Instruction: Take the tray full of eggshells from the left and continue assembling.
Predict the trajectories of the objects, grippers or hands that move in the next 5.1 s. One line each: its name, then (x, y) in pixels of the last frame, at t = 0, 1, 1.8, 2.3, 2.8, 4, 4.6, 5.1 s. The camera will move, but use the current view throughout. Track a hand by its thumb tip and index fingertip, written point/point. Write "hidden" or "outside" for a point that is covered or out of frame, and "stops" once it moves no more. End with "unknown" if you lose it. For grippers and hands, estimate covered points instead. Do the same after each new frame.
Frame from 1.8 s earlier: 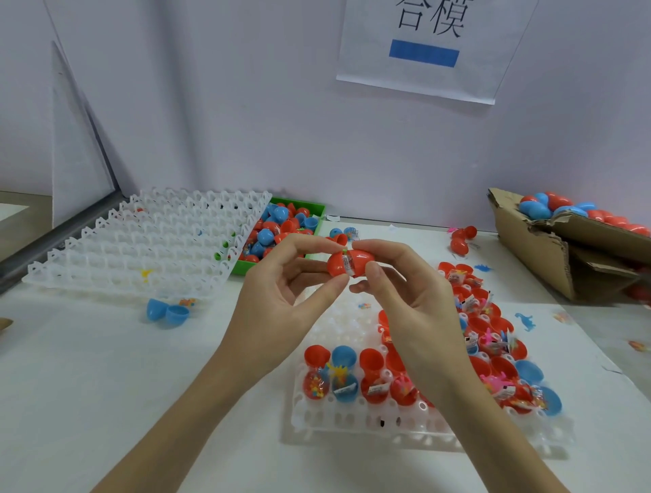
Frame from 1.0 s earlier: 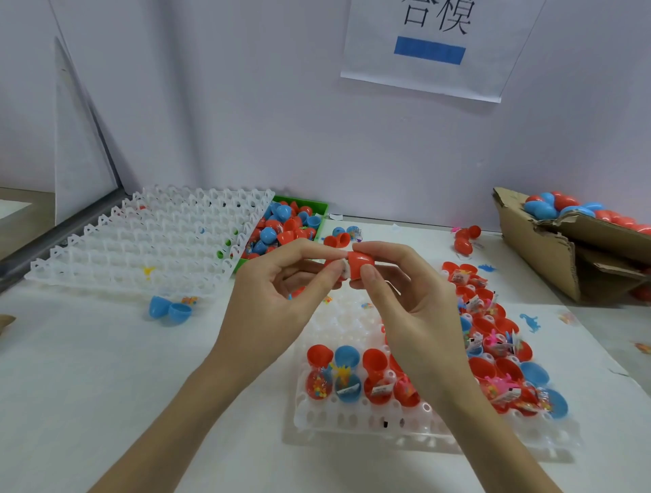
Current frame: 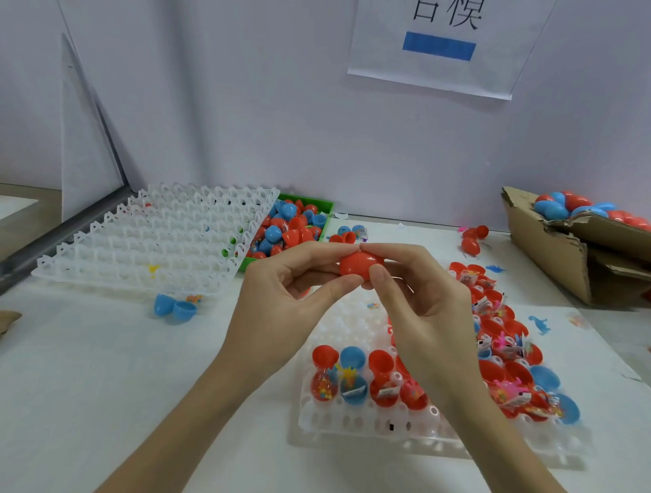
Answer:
red plastic toy egg: (360, 266) (375, 268) (366, 257) (366, 256) (357, 273) hidden hidden hidden
red plastic toy egg: hidden hidden hidden hidden hidden (436, 298) (436, 296) (382, 299)
right hand: (376, 267)/(367, 243) (364, 289)/(371, 243) (369, 282)/(350, 252) (361, 270)/(348, 249) (350, 288)/(349, 255) (442, 275)/(427, 270) (439, 280)/(432, 277) (391, 280)/(393, 284)

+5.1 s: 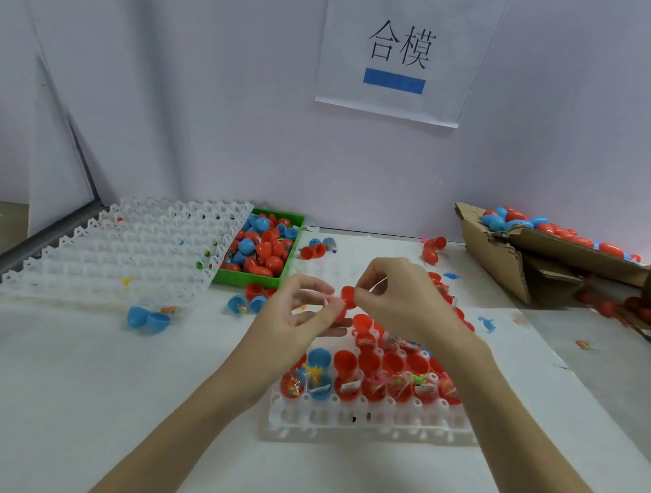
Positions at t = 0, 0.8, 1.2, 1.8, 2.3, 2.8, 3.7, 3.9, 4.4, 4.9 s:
red plastic toy egg: (343, 303) (334, 295) (330, 294) (335, 280) (328, 277) (336, 292) (339, 280) (330, 282) (331, 291) (326, 280)
left hand: (343, 298)/(333, 288) (311, 291)/(334, 283) (322, 294)/(325, 273) (332, 293)/(332, 263) (328, 287)/(324, 267) (341, 294)/(335, 284) (326, 274)/(348, 273) (321, 276)/(340, 268) (319, 280)/(333, 286) (314, 276)/(328, 273)
right hand: (353, 286)/(354, 290) (335, 293)/(336, 279) (323, 301)/(325, 281) (348, 282)/(341, 263) (323, 303)/(332, 259) (330, 307)/(338, 281) (331, 290)/(331, 256) (326, 296)/(337, 242) (331, 295)/(330, 260) (330, 296)/(337, 249)

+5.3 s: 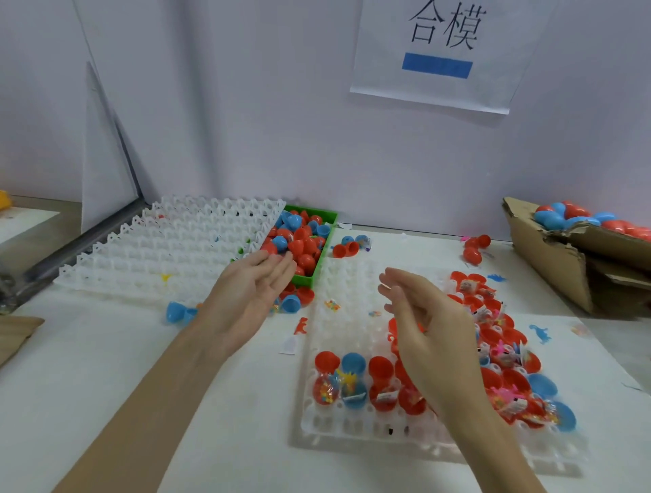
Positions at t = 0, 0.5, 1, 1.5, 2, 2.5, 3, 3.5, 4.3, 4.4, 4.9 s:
red plastic toy egg: hidden (426, 339) (426, 339) (436, 320) (395, 315) (391, 315) (375, 291) (365, 291) (369, 291) (366, 290) (363, 285)
left hand: (274, 261)/(275, 248) (336, 302)/(343, 307) (334, 292)/(344, 305) (357, 304)/(361, 299) (389, 333)/(397, 311) (379, 322)/(395, 294) (358, 294)/(377, 264) (354, 282)/(357, 272) (374, 301)/(375, 289) (367, 299)/(369, 288) (361, 292)/(358, 271)
right hand: (394, 290)/(386, 268) (428, 294)/(418, 280) (426, 310)/(416, 304) (442, 297)/(437, 294) (401, 306)/(399, 307) (402, 301)/(400, 303) (396, 284)/(388, 276) (379, 287)/(381, 269) (387, 282)/(385, 270) (384, 284)/(382, 271) (374, 288)/(378, 270)

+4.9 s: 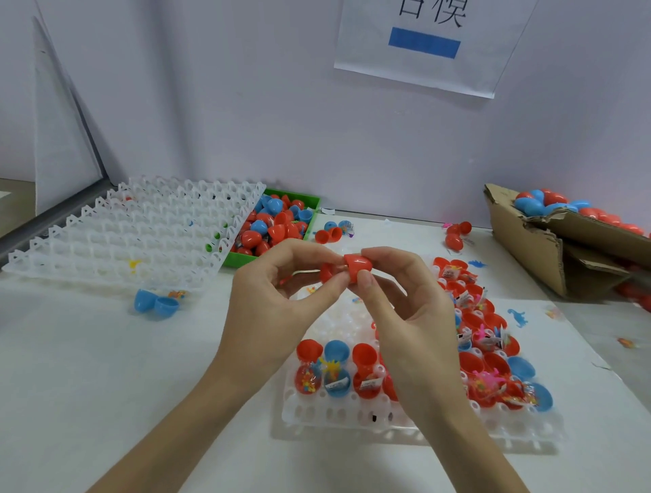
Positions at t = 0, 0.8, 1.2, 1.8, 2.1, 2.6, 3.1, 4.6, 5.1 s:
red plastic toy egg: (348, 269) (353, 263) (354, 261) (359, 283) (358, 269) (351, 274) (353, 274) (395, 247) hidden
left hand: (346, 277)/(342, 255) (349, 276)/(341, 244) (349, 269)/(344, 248) (355, 278)/(349, 273) (345, 256)/(367, 260) (339, 269)/(354, 279) (328, 247)/(354, 272) (326, 263)/(346, 291) (318, 259)/(338, 288)
right hand: (359, 273)/(363, 254) (367, 269)/(368, 245) (362, 280)/(371, 239) (350, 292)/(354, 257) (356, 280)/(353, 235) (347, 287)/(353, 241) (347, 289)/(347, 245) (390, 245)/(380, 225) (475, 224)/(464, 213)

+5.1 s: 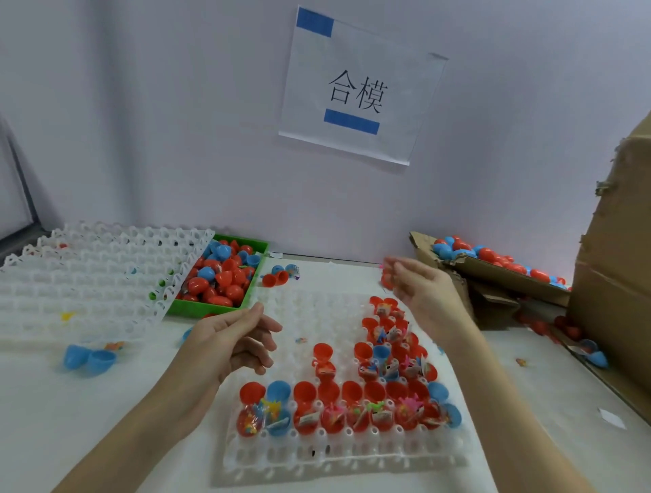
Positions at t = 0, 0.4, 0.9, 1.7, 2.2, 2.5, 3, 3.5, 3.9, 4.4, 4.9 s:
red plastic toy egg: (373, 329) (373, 329) (368, 307) (287, 333) (294, 319) (291, 318) (289, 316) (230, 294) (219, 286) (240, 297) (281, 335)
small white paper slip: hidden hidden hidden hidden hidden hidden hidden (211, 382) (217, 366) (225, 346) (287, 322)
left hand: (260, 306)/(279, 331) (260, 307)/(279, 331) (288, 336)/(286, 327) (295, 337)/(289, 322) (278, 324)/(285, 303) (282, 326)/(285, 306) (268, 316)/(277, 304) (219, 293)/(219, 279) (210, 293)/(209, 272) (229, 302)/(232, 284) (274, 327)/(276, 314)
right hand: (396, 269)/(387, 260) (375, 314)/(367, 307) (369, 294)/(368, 294) (296, 327)/(294, 314) (317, 307)/(304, 304) (313, 307)/(306, 302) (316, 311)/(302, 303) (337, 307)/(323, 295) (206, 375)/(213, 359) (229, 341)/(230, 346) (299, 323)/(290, 320)

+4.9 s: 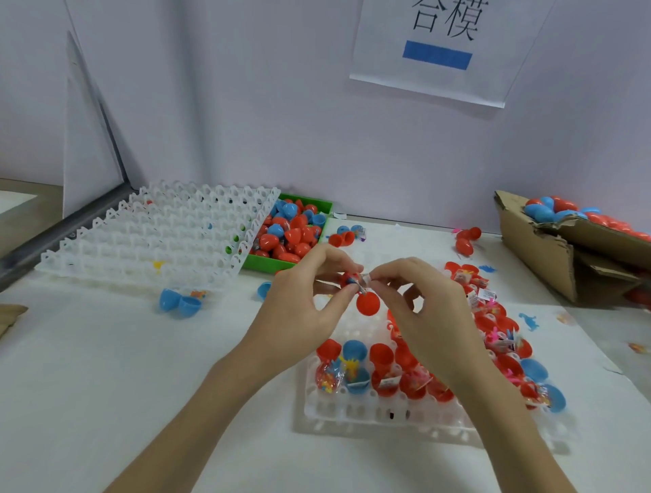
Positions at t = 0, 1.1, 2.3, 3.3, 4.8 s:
red plastic toy egg: (361, 293) (359, 275) (360, 271) (369, 278) (395, 253)
left hand: (353, 285)/(355, 271) (348, 276)/(351, 266) (365, 282)/(353, 252) (377, 286)/(365, 265) (334, 243)/(348, 261)
right hand: (378, 283)/(369, 279) (380, 271)/(374, 261) (379, 271)/(370, 261) (353, 299)/(376, 255) (392, 250)/(396, 232)

